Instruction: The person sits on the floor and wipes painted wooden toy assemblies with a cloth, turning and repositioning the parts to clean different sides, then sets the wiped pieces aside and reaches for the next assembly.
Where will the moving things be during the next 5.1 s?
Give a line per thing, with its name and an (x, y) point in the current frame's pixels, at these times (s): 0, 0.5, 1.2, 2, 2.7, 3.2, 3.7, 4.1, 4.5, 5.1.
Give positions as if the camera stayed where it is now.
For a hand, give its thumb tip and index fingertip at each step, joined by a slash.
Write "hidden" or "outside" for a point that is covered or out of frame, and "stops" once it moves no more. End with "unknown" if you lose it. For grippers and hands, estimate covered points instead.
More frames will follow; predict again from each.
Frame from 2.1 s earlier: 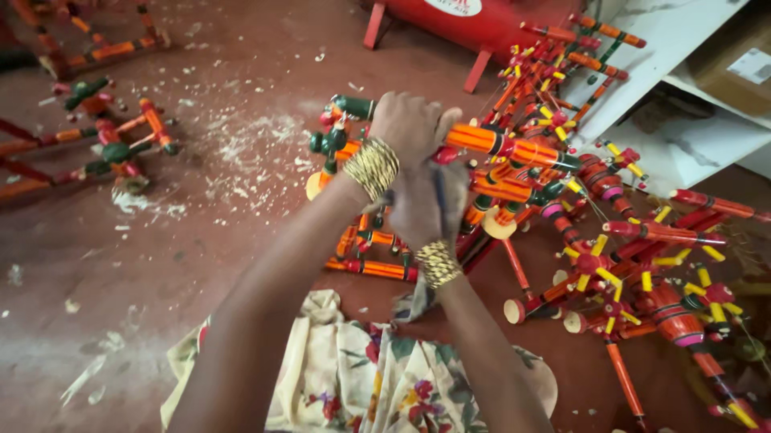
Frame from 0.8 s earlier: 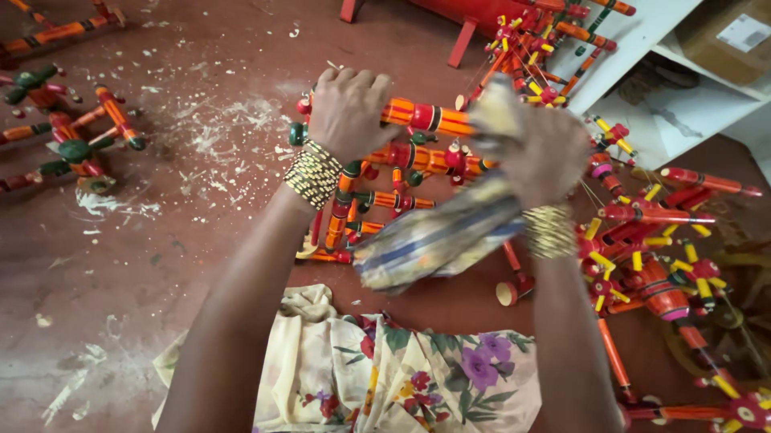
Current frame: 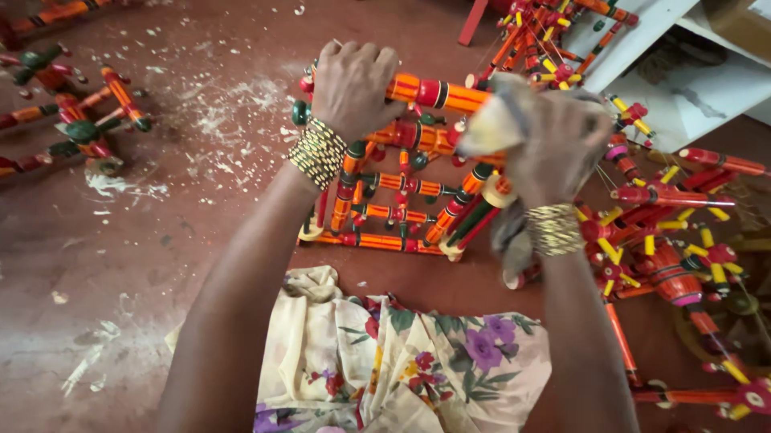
orange and green wooden baby walker: (410, 162) (423, 167) (430, 161) (423, 168) (426, 163) (421, 164) (418, 164) (414, 156) (349, 140) (337, 140)
blue and beige checked cloth: (512, 150) (554, 265) (381, 257) (386, 269) (380, 236) (414, 281) (460, 270) (446, 269) (416, 270) (417, 270)
left hand: (401, 102)/(385, 69) (410, 94)/(393, 50) (415, 104)/(398, 68) (411, 109)/(392, 66) (397, 103)/(385, 59) unknown
right hand: (526, 137)/(529, 99) (649, 187)/(676, 162) (400, 230)/(402, 204) (409, 248)/(401, 222) (382, 206)/(383, 174) (413, 260)/(408, 242) (483, 233)/(494, 210) (467, 230)/(481, 194) (412, 245)/(411, 216) (422, 254)/(409, 233)

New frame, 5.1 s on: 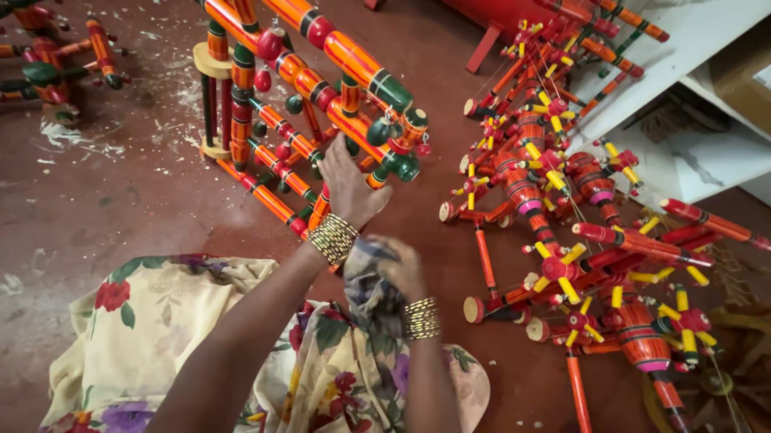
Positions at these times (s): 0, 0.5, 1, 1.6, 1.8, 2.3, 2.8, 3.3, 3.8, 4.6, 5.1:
orange and green wooden baby walker: (301, 126) (296, 129) (270, 149) (201, 121) (194, 114) (220, 117) (253, 105) (257, 113) (269, 111) (273, 117) (273, 122)
blue and beige checked cloth: (371, 283) (373, 283) (397, 286) (400, 287) (392, 290) (387, 278) (362, 301) (385, 282) (363, 275) (357, 301) (376, 292)
left hand: (387, 186)/(339, 132) (391, 178)/(338, 133) (284, 193)/(260, 131) (263, 187)/(191, 154) (263, 123)/(194, 98) (256, 99)/(246, 98) (274, 95)/(244, 59) (327, 273)/(301, 211) (325, 254)/(304, 211) (322, 266)/(313, 216) (318, 271)/(306, 222)
right hand: (380, 267)/(371, 242) (390, 255)/(395, 235) (428, 253)/(441, 235) (437, 255)/(442, 242) (410, 238)/(415, 228) (383, 218)/(384, 202) (350, 277)/(356, 278) (404, 248)/(408, 239) (316, 233)/(319, 223) (360, 262)/(361, 241) (379, 253)/(372, 227)

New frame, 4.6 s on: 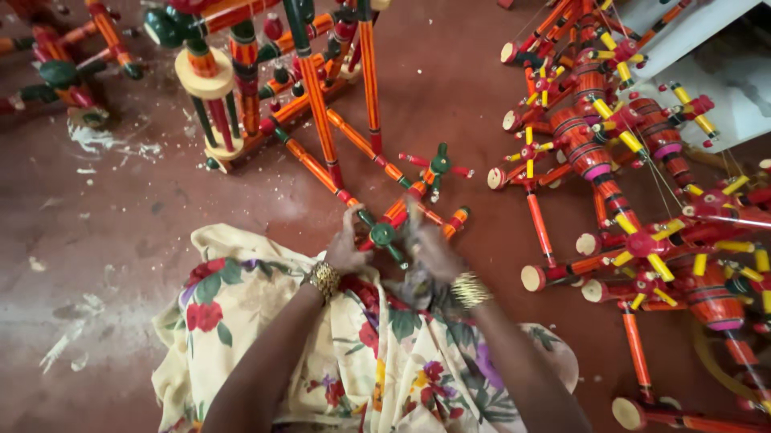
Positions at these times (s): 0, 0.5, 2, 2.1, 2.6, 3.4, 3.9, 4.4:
orange and green wooden baby walker: (313, 96) (312, 101) (379, 87) (383, 86) (383, 91) (382, 89) stops
blue and beige checked cloth: (416, 279) (430, 266) (387, 267) (394, 267) (431, 245) (440, 189) (426, 217) (382, 159)
left hand: (380, 249)/(364, 198) (375, 253)/(356, 205) (306, 188)/(335, 197) (305, 186)/(323, 191) (421, 250)/(403, 209) (398, 274)/(394, 262) (409, 280)/(399, 268) (408, 283)/(390, 281)
right hand: (414, 240)/(412, 218) (429, 227)/(418, 200) (410, 270)/(407, 245) (426, 271)/(414, 250) (432, 211)/(431, 197) (455, 106)/(478, 76) (397, 181)/(412, 164) (374, 80)/(374, 27)

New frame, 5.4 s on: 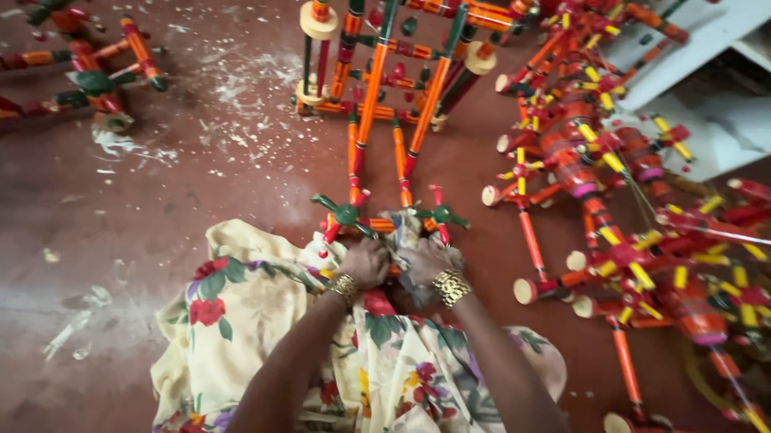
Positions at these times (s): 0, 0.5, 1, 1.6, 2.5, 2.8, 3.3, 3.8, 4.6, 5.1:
blue and beige checked cloth: (416, 253) (495, 262) (434, 242) (418, 269) (387, 250) (444, 268) (383, 245) (384, 252) (399, 281) (412, 283)
left hand: (394, 260)/(389, 252) (402, 280)/(385, 262) (393, 271)/(376, 245) (364, 224)/(360, 226) (367, 235)/(339, 205) (383, 244)/(364, 219) (395, 261)/(386, 222) (396, 246)/(391, 215) (382, 238)/(370, 209) (378, 228)/(370, 212)
right hand: (409, 266)/(398, 250) (500, 244)/(510, 227) (441, 238)/(436, 212) (388, 273)/(376, 244) (403, 241)/(392, 215) (392, 246)/(383, 222) (385, 243)/(387, 228) (394, 254)/(376, 232) (417, 282)/(404, 267) (413, 273)/(408, 257)

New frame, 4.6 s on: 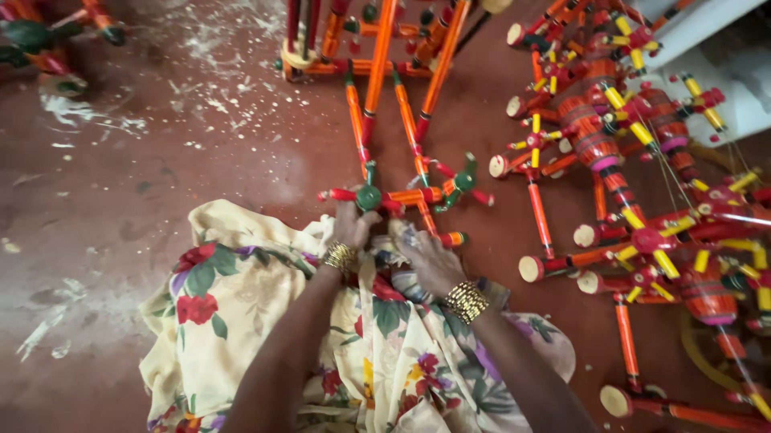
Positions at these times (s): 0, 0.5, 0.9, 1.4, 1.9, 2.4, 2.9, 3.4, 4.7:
orange and green wooden baby walker: (385, 72) (388, 72) (391, 68) (380, 67) (368, 98) (376, 93) stops
blue and beige checked cloth: (400, 259) (414, 262) (432, 253) (404, 257) (420, 237) (503, 244) (472, 54) (470, 176) (486, 217)
left hand: (382, 215)/(369, 183) (378, 205)/(369, 187) (416, 243)/(418, 208) (369, 242)/(371, 222) (362, 285)/(355, 270) (339, 227)/(336, 207) (349, 242)/(338, 238) (355, 242)/(344, 238) (353, 229)/(350, 218)
right hand: (419, 260)/(405, 244) (415, 251)/(409, 234) (445, 226)/(448, 220) (399, 251)/(403, 241) (411, 224)/(422, 193) (542, 189)/(540, 164) (425, 67)/(454, 18) (418, 156)/(404, 121) (518, 223)/(521, 215)

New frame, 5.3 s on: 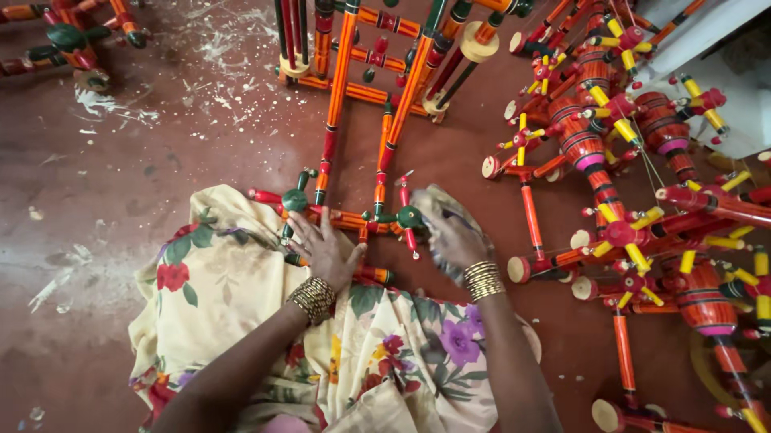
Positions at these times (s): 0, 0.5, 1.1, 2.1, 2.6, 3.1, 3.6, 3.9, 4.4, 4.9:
orange and green wooden baby walker: (365, 94) (366, 89) (353, 46) (354, 56) (362, 89) (375, 95) (376, 91) (380, 96) (377, 86) (374, 92)
blue and beige checked cloth: (448, 223) (459, 228) (441, 229) (441, 229) (431, 237) (358, 224) (374, 154) (379, 185) (370, 165) (379, 214)
left hand: (365, 250)/(321, 213) (377, 286)/(369, 253) (307, 182)/(303, 171) (386, 30)/(367, 16) (398, 97)/(384, 83) (389, 138)/(381, 140) (389, 159)/(375, 152) (394, 164)/(376, 164) (390, 156)/(378, 148) (388, 151)/(374, 151)
right hand: (436, 241)/(431, 206) (427, 245)/(428, 207) (446, 248)/(448, 218) (439, 249)/(440, 220) (413, 247)/(429, 230) (349, 188)/(373, 157) (361, 144)/(378, 123) (372, 110)/(392, 89) (363, 148)/(371, 143) (360, 162)/(366, 146)

